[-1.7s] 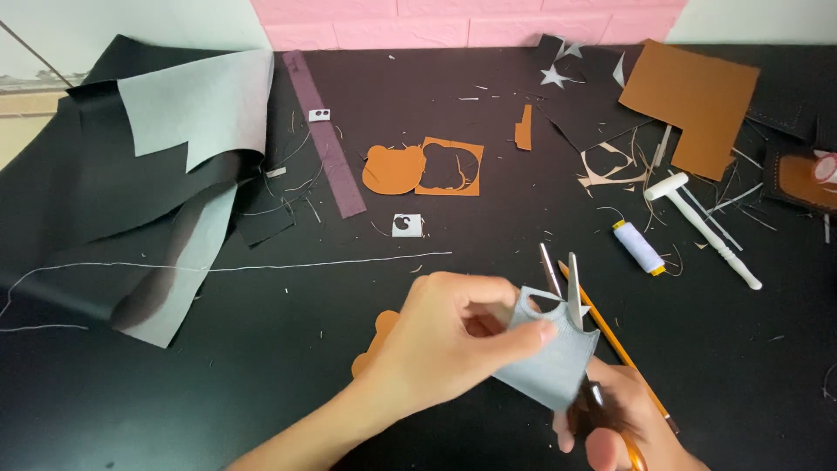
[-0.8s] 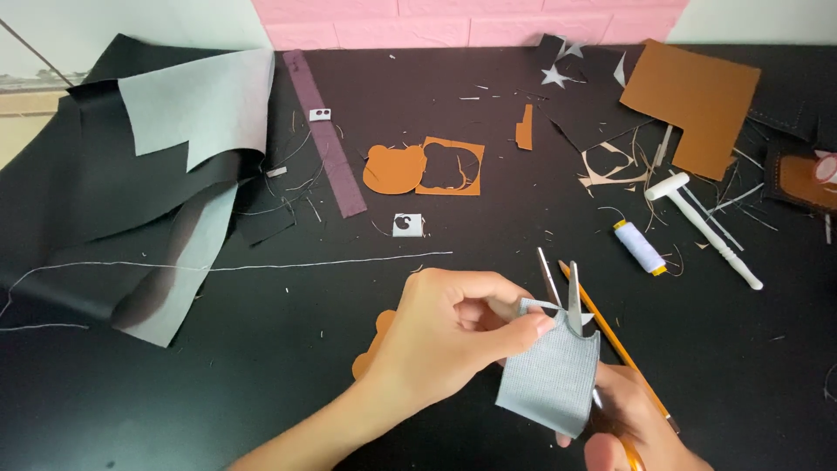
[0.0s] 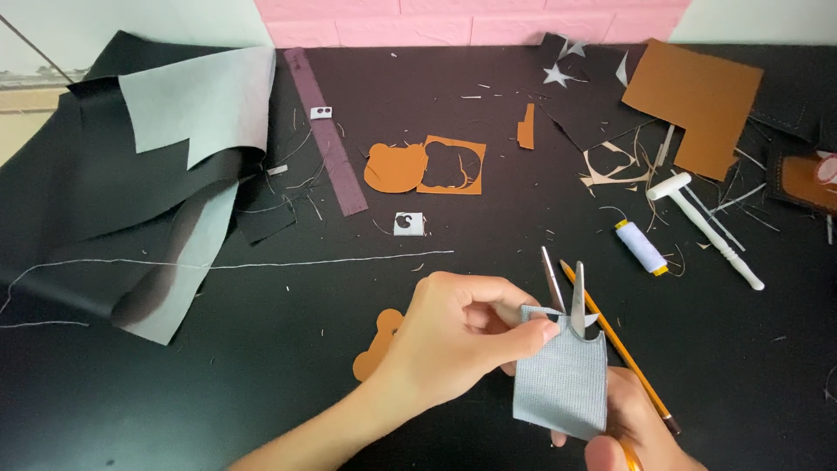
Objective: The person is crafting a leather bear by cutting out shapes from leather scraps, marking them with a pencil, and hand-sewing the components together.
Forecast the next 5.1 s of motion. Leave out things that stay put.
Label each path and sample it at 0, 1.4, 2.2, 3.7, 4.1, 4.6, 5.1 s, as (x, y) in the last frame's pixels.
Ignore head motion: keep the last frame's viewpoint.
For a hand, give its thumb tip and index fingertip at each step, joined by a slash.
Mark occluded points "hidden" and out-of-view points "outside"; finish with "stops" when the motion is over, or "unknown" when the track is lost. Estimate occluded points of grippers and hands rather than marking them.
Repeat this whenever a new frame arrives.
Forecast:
orange-handled scissors: (583, 361) (587, 331) (621, 307) (590, 353) (590, 349) stops
grey leather scrap with rounded cutouts: (560, 373) (404, 277) stops
left hand: (551, 331)/(548, 332) (407, 236)/(410, 248) (514, 276)/(518, 267) (570, 293)/(554, 268) (572, 293)/(531, 275) (571, 298)/(528, 285) (574, 299)/(528, 283)
right hand: (610, 437)/(555, 443) (614, 334)/(565, 387) (607, 319)/(585, 331) (596, 412)/(549, 386) (587, 406)/(554, 382) stops

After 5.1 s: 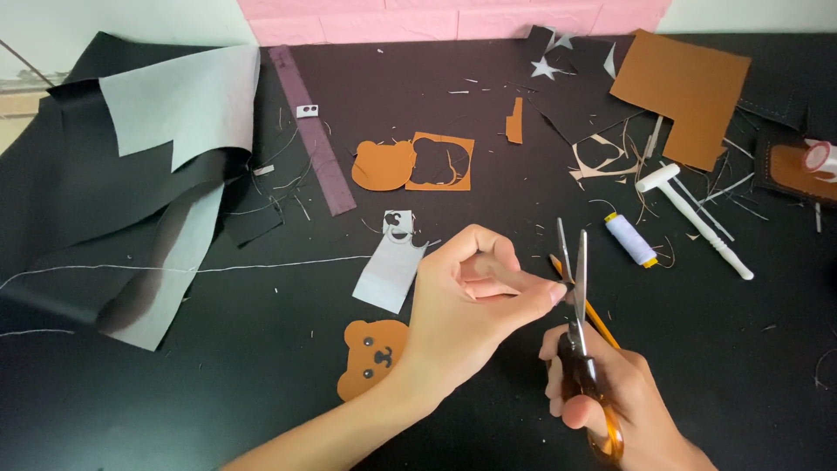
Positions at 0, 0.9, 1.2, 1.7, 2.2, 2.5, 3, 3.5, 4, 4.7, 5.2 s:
orange-handled scissors: (578, 340) (579, 343) (578, 343) (576, 344) (576, 342) (574, 337) (593, 327) (600, 327) (578, 339) (575, 339) (570, 340)
small dark leather ear piece: (568, 292) (565, 292) (562, 291) (558, 289) (553, 286) (552, 286) (546, 280) (556, 275) (541, 277) (544, 279) (545, 283)
left hand: (558, 295)/(512, 280) (555, 299)/(505, 277) (551, 297)/(506, 275) (547, 294)/(506, 270) (544, 288)/(510, 267) (544, 286)/(525, 272) (543, 273)/(552, 266) (554, 281)/(555, 268) (544, 290)/(507, 228) (544, 290)/(501, 251) (544, 285)/(543, 290)
right hand: (577, 403)/(547, 374) (580, 407)/(554, 381) (577, 410)/(554, 382) (573, 411)/(553, 381) (569, 410)/(554, 379) (563, 402)/(553, 380) (589, 367)/(565, 400) (601, 364)/(559, 368) (587, 403)/(550, 379) (572, 400)/(553, 378) (579, 406)/(548, 381)

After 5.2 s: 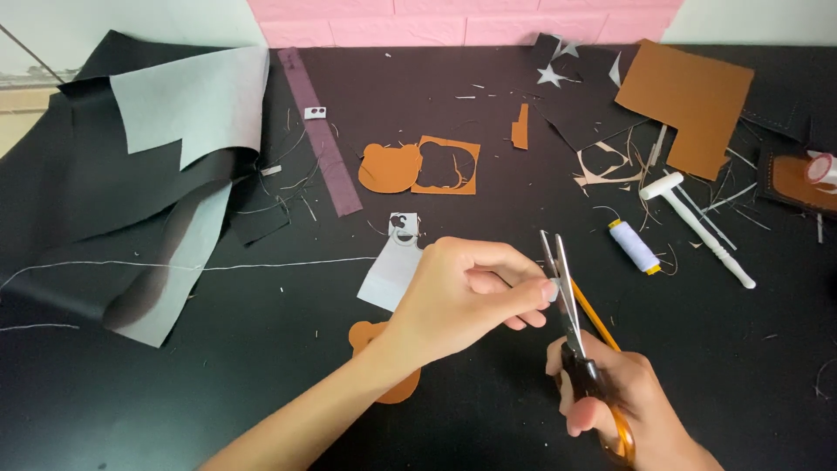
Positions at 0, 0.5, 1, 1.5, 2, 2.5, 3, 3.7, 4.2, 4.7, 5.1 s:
orange-handled scissors: (575, 344) (574, 346) (576, 346) (575, 345) (575, 346) (575, 349) (574, 347) (573, 346) (630, 280) (620, 284) (621, 287)
small dark leather ear piece: (553, 287) (551, 291) (551, 288) (550, 287) (546, 286) (547, 292) (547, 290) (545, 282) (537, 267) (549, 309) (549, 327)
left hand: (552, 289)/(551, 293) (551, 295)/(550, 299) (553, 293)/(547, 300) (546, 290)/(543, 298) (547, 286)/(540, 296) (547, 291)/(538, 304) (544, 290)/(542, 295) (545, 281)/(539, 285) (542, 276)/(536, 269) (542, 312)/(541, 319) (547, 344)/(547, 340)
right hand: (585, 409)/(552, 385) (574, 414)/(551, 385) (576, 406)/(555, 388) (571, 403)/(554, 388) (572, 408)/(555, 388) (574, 413)/(553, 383) (566, 409)/(557, 385) (579, 412)/(551, 379) (618, 317)/(640, 287) (622, 316)/(616, 282) (558, 332)/(540, 332)

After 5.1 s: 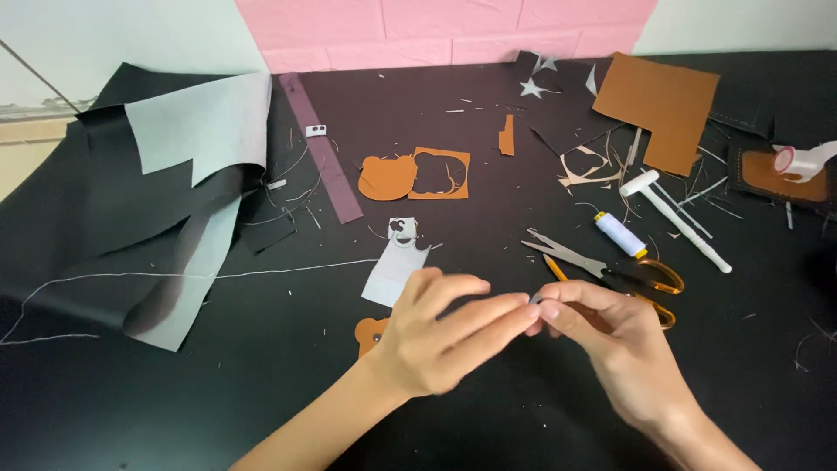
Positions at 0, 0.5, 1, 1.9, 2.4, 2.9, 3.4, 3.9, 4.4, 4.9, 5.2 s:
brown leather bear face with eyes and nose: (387, 355) (387, 355) (387, 355) (387, 355) (387, 355) (387, 355) (411, 376) (483, 396) (480, 402) (487, 389) (486, 386)
small dark leather ear piece: (535, 301) (506, 324) (503, 333) (493, 316) (495, 323) (500, 329) (496, 340) (493, 350) (484, 354) (496, 348) hidden
small dark leather ear piece: hidden hidden hidden (480, 324) (477, 337) (473, 348) stops
left hand: (532, 312)/(530, 306) (513, 327)/(498, 318) (517, 336)/(489, 329) (456, 314)/(471, 317) (461, 329)/(467, 328) (397, 370)/(370, 289) (382, 384)/(394, 319) (470, 424)/(489, 406) (463, 427)/(482, 413) (468, 420)/(489, 401) (469, 415)/(487, 398)
right hand: (545, 309)/(529, 311) (549, 301)/(513, 329) (515, 333)/(510, 346) (519, 334)/(504, 312) (528, 333)/(501, 319) (535, 338)/(522, 311) (498, 340)/(490, 330) (502, 348)/(496, 362) (485, 357)/(482, 351) (486, 331)/(494, 336) (469, 331)/(482, 349)

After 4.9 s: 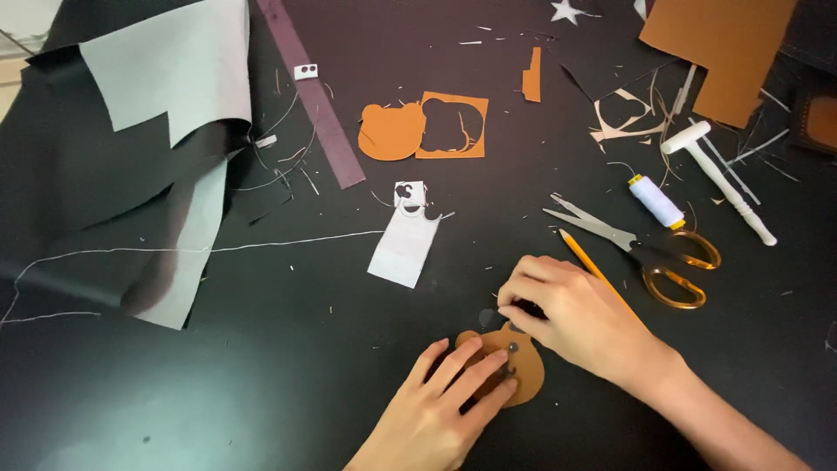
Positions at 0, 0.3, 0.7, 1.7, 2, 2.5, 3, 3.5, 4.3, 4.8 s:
small dark leather ear piece: (515, 326) hidden hidden (533, 319) (532, 322) (527, 318) (531, 319) stops
left hand: (486, 401)/(507, 382) (487, 397)/(506, 381) (501, 400)/(518, 386) (501, 397)/(508, 378) (484, 377)/(474, 342) (486, 377)/(483, 328) (486, 376)/(481, 332) (427, 319)/(424, 292) (404, 278)/(410, 263) (403, 275)/(392, 243)
right hand: (505, 307)/(514, 313) (488, 309)/(501, 328) (498, 309)/(503, 320) (552, 343)/(540, 317) (545, 350)/(535, 320) (546, 348)/(533, 318) (546, 353)/(537, 322) (628, 308)/(632, 282) (655, 258)/(663, 240) (637, 267)/(643, 251)

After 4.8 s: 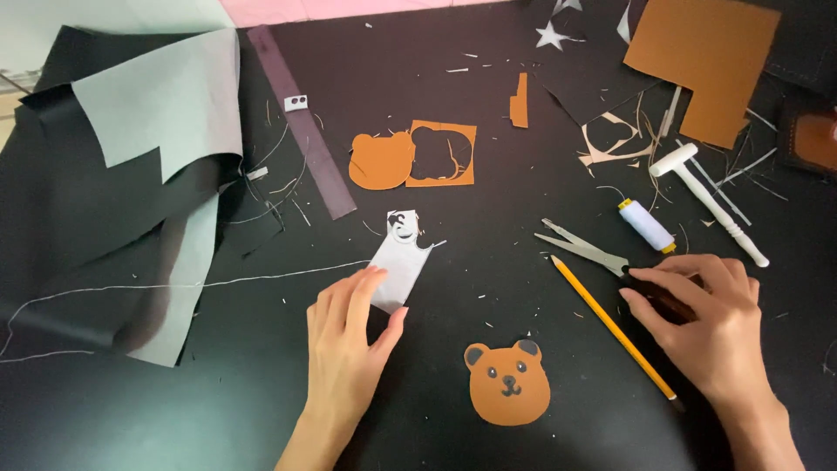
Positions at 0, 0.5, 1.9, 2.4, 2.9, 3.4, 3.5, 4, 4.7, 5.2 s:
orange-handled scissors: (629, 270) (630, 270) (788, 271) (741, 265) (746, 270) stops
grey leather scrap with rounded cutouts: (399, 272) (318, 239) (383, 267) (446, 292) (459, 302) (484, 286) (475, 281) (470, 282) stops
spool of white thread: (646, 225) (646, 225) (646, 225) (646, 225) (613, 225) stops
small white square scrap with holes: (402, 222) (402, 222) (423, 222) stops
thin grey strip: hidden hidden hidden hidden hidden hidden hidden hidden (575, 336) (530, 408)
left hand: (396, 307)/(383, 277) (304, 293)/(267, 271) (368, 304)/(349, 292) (432, 333)/(425, 333) (440, 345)/(442, 337) (468, 361)/(474, 321) (465, 359)/(469, 318) (455, 355)/(460, 317) (542, 387)/(538, 337) (528, 407)/(507, 413)
right hand: (632, 292)/(636, 276) (631, 291)/(635, 273) (787, 281)/(822, 270) (729, 278)/(743, 262) (614, 289)/(627, 238) (623, 287)/(625, 246) (661, 266)/(660, 237) (668, 226)/(666, 233) (600, 317)/(595, 337) (540, 409)/(541, 400)

